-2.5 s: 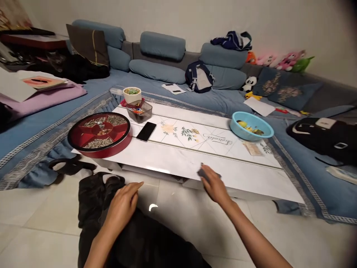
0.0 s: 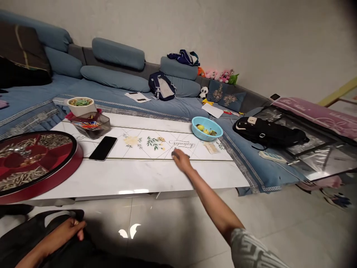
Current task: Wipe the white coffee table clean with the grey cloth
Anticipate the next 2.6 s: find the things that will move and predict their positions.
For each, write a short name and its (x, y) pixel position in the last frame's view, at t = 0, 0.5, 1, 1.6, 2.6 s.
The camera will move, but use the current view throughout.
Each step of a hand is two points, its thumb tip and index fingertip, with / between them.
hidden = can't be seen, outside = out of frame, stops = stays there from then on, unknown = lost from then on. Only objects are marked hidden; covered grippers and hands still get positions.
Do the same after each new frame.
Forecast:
grey cloth: (180, 156) (197, 168) (143, 184) (177, 139) (159, 135)
right hand: (172, 157)/(171, 151) (191, 165)/(192, 161) (137, 192)/(134, 179) (173, 138)/(174, 134) (156, 134)/(156, 130)

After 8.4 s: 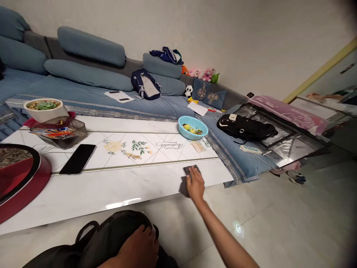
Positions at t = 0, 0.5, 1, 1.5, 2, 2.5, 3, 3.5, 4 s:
grey cloth: (190, 179) (169, 182) (187, 181) (86, 198) (165, 191) (87, 194) (75, 182) (152, 184) (169, 170)
left hand: (157, 254)/(157, 243) (161, 244)/(155, 241) (139, 266)/(138, 252) outside/(134, 258) outside/(139, 258) (140, 262)/(140, 252) (141, 257)/(144, 247) (171, 257)/(167, 250) (133, 222)/(140, 204)
right hand: (188, 174)/(188, 167) (168, 187)/(166, 177) (185, 183)/(184, 173) (75, 209)/(66, 197) (164, 200)/(160, 184) (61, 206)/(61, 190) (54, 191)/(56, 176) (149, 192)/(144, 179) (154, 178)/(153, 165)

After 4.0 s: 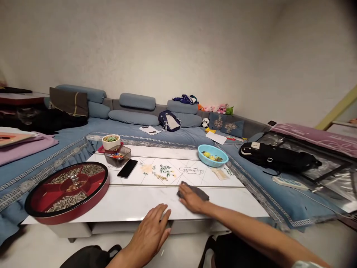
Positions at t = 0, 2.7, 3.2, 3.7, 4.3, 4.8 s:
grey cloth: (193, 193) (155, 153) (184, 155) (210, 178) (189, 205) (181, 198)
left hand: (168, 228)/(174, 212) (157, 150)/(156, 147) (187, 153)/(187, 151) (209, 180)/(213, 176) (184, 204)/(188, 195) (179, 197)/(179, 189)

